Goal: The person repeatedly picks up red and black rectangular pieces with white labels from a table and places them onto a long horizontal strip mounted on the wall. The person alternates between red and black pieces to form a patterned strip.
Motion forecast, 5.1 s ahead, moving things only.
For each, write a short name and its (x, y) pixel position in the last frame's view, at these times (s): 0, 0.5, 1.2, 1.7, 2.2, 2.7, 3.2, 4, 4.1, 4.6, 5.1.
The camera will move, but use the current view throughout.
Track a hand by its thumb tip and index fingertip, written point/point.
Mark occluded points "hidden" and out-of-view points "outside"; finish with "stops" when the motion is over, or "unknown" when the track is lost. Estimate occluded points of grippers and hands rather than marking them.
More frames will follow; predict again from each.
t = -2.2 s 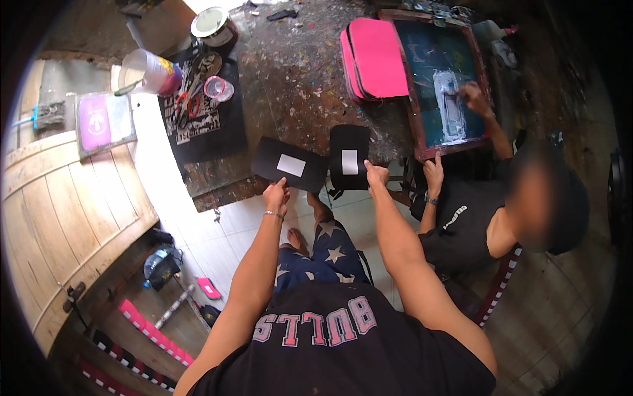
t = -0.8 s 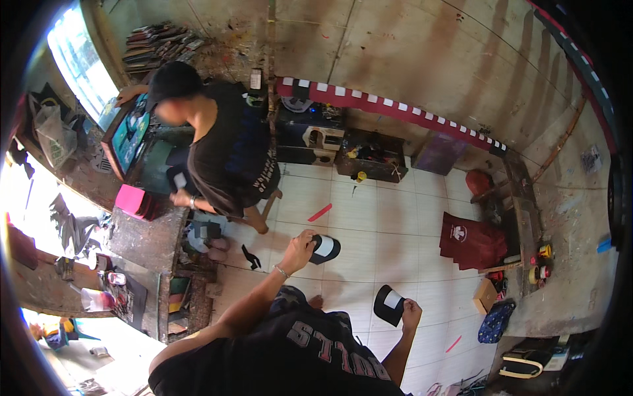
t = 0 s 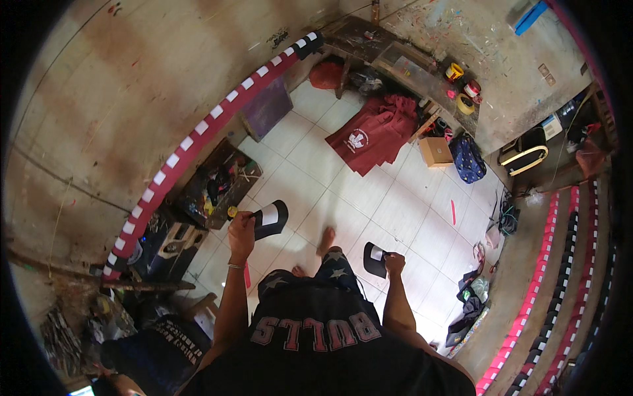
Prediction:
black fabric piece with white label: (269, 217) (291, 107) (277, 41) (284, 39) (305, 29) (333, 28) stops
black fabric piece with white label: (376, 257) (370, 155) (339, 37) (327, 43) (324, 34) stops
left hand: (253, 219)/(251, 217) (273, 110)/(271, 110) (264, 44)/(262, 44) (274, 38)/(272, 39) (297, 32)/(294, 31) (315, 35)/(313, 35) (305, 45)/(303, 46) (302, 121)/(298, 125) (305, 143)/(302, 148) (329, 267)/(329, 265) (377, 291)/(375, 288)
right hand: (386, 255)/(387, 254) (382, 151)/(382, 151) (349, 32)/(347, 30) (333, 36)/(329, 35) (329, 30)/(323, 28) (341, 27)/(337, 27) (344, 31)/(337, 26) (333, 126)/(332, 126) (324, 130)/(323, 130) (277, 186)/(279, 186) (252, 326)/(254, 325)

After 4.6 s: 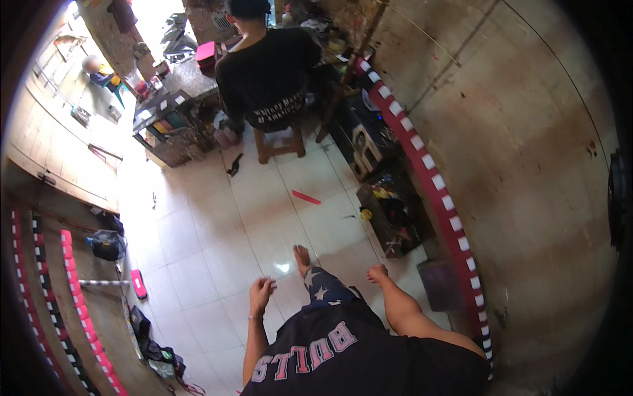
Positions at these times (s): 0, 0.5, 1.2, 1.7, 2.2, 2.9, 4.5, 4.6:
black fabric piece with white label: hidden (179, 101) (179, 101) (182, 104) (183, 103) (169, 194) (228, 315) (247, 326)
black fabric piece with white label: hidden (163, 106) (163, 106) (163, 106) (163, 106) (173, 122) (262, 205) (302, 240)
left hand: (269, 281)/(271, 282) (223, 302)/(227, 302) (143, 197)/(146, 199) (139, 197)/(142, 201) (149, 138)/(150, 141) (168, 129)/(167, 132) (266, 193)/(269, 191) (309, 224)/(312, 222)
right hand: (369, 270)/(368, 271) (255, 178)/(255, 181) (207, 142)/(209, 144) (194, 105)/(197, 103) (196, 105)/(198, 105) (171, 203)/(172, 207) (228, 332)/(233, 337) (243, 339)/(240, 338)

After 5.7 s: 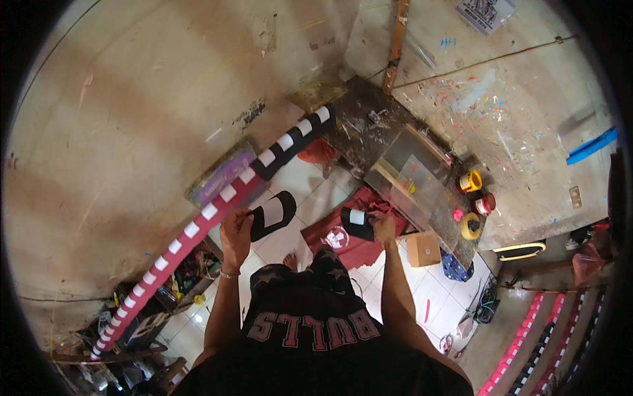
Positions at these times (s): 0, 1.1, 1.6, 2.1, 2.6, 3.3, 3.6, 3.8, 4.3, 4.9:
black fabric piece with white label: (357, 220) (340, 105) (340, 105) (340, 105) (340, 105) hidden hidden hidden hidden hidden
black fabric piece with white label: (273, 213) (305, 115) (356, 103) (355, 111) (357, 102) hidden hidden hidden hidden hidden
left hand: (249, 217)/(247, 215) (296, 106)/(293, 106) (336, 88)/(333, 86) (284, 178)/(283, 180) (285, 252)/(281, 251) (272, 375)/(274, 371) (312, 366)/(313, 362) (325, 381)/(324, 378) outside outside
right hand: (370, 221)/(372, 220) (358, 103)/(356, 93) (370, 89)/(366, 85) (365, 99)/(360, 92) (371, 114)/(372, 111) (213, 274)/(215, 273) (212, 317)/(215, 316) (227, 394)/(228, 390) outside outside

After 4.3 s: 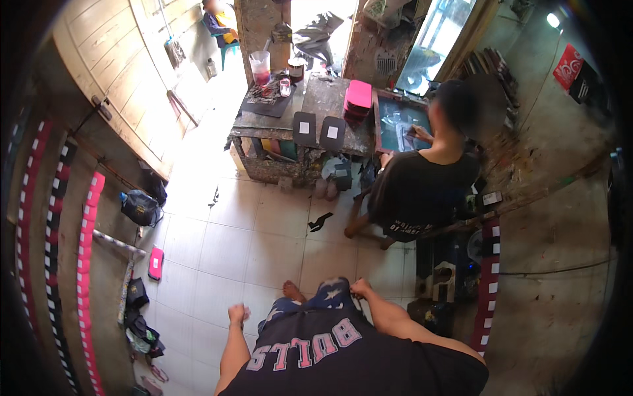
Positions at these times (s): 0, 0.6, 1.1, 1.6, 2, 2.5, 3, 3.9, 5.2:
black fabric piece with white label: (304, 128) (304, 128) (300, 129) (262, 117) (259, 106) (251, 114) (254, 108) (224, 111) (229, 123)
black fabric piece with white label: (332, 133) (332, 133) (332, 133) (332, 133) (332, 133) (329, 138) (290, 111) (232, 131) (226, 147)
black fabric piece with white label: hidden hidden hidden hidden (299, 126) (299, 126) (299, 126) (298, 136) (296, 154)
left hand: (243, 306)/(245, 307) (219, 253)/(220, 257) (219, 200)/(220, 204) (258, 132)/(261, 136) (243, 117)/(246, 119) (233, 125)/(233, 123) (245, 123)/(247, 125) (216, 133)/(212, 127) (223, 140)/(226, 131)
right hand: (350, 285)/(350, 289) (310, 186)/(309, 191) (303, 154)/(304, 159) (263, 141)/(264, 144) (319, 150)/(322, 152) (339, 152)/(340, 153) (301, 123)/(301, 125) (308, 142)/(310, 142) (302, 162)/(301, 163)

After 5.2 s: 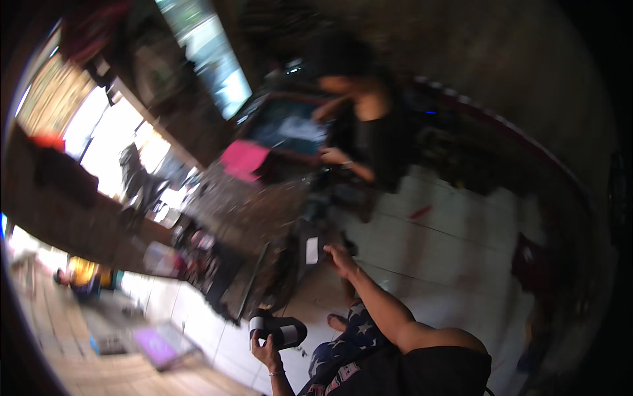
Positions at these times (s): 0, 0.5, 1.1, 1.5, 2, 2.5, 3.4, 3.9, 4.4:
black fabric piece with white label: (258, 326) (403, 246) (532, 209) (563, 195) (582, 172) (584, 152) (590, 160) (592, 167) (589, 171)
black fabric piece with white label: (288, 333) (414, 278) (533, 236) (564, 210) (585, 186) (586, 165) (590, 173) (595, 187) (591, 202)
black fabric piece with white label: (312, 250) (482, 284) (531, 296) (534, 300) (560, 244) (589, 207) (592, 194) stops
left hand: (272, 335)/(259, 329) (404, 262)/(397, 247) (531, 222)/(530, 210) (562, 201)/(561, 193) (582, 176)/(581, 169) (584, 157)/(583, 150) (590, 165)/(588, 159) (593, 170)/(591, 165) (588, 170)/(588, 169)
right hand: (324, 246)/(325, 248) (488, 283)/(490, 279) (530, 303)/(530, 304) (534, 308)/(532, 310) (561, 251)/(559, 252) (591, 214)/(591, 214) (593, 199)/(593, 198) (598, 190)/(597, 189) (594, 203)/(594, 198)

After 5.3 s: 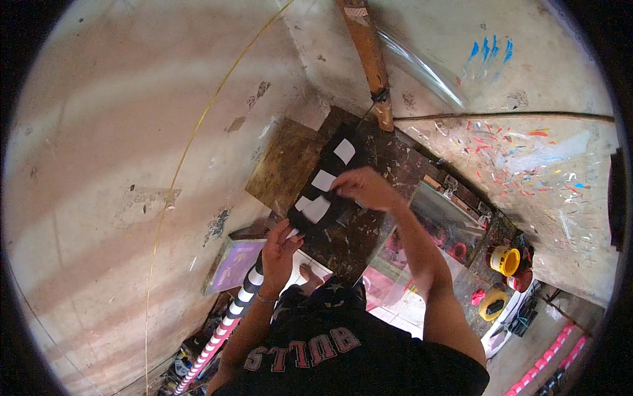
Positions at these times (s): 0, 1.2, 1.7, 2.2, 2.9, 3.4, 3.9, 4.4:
black fabric piece with white label: (315, 210) (352, 134) hidden hidden hidden hidden hidden hidden
left hand: (294, 238)/(288, 222) (285, 345)/(288, 343) outside/(312, 395) outside outside outside outside outside
right hand: (343, 192)/(335, 184) (301, 307)/(296, 302) (294, 325)/(296, 325) (249, 381)/(251, 380) outside outside outside outside

